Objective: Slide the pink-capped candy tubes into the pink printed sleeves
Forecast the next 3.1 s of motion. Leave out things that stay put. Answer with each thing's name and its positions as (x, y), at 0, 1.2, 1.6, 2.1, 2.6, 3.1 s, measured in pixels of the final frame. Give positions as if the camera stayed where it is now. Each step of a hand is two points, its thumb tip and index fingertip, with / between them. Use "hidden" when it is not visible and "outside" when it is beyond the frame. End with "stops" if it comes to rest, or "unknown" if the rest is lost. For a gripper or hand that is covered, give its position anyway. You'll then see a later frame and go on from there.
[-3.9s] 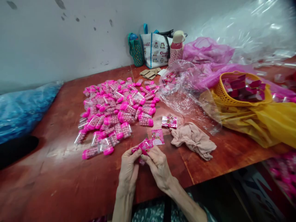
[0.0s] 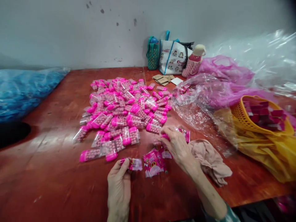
pink printed sleeve: (131, 164) (127, 160) (130, 160) (129, 157) (134, 157) (132, 156)
pink-capped candy tube: (158, 139) (143, 163) (146, 169) (146, 164) (148, 167) (145, 166)
left hand: (129, 160)/(125, 160) (124, 157)/(120, 158) (128, 159)/(122, 155) (138, 159)/(137, 158) (141, 160)/(141, 157) (135, 160)/(137, 157)

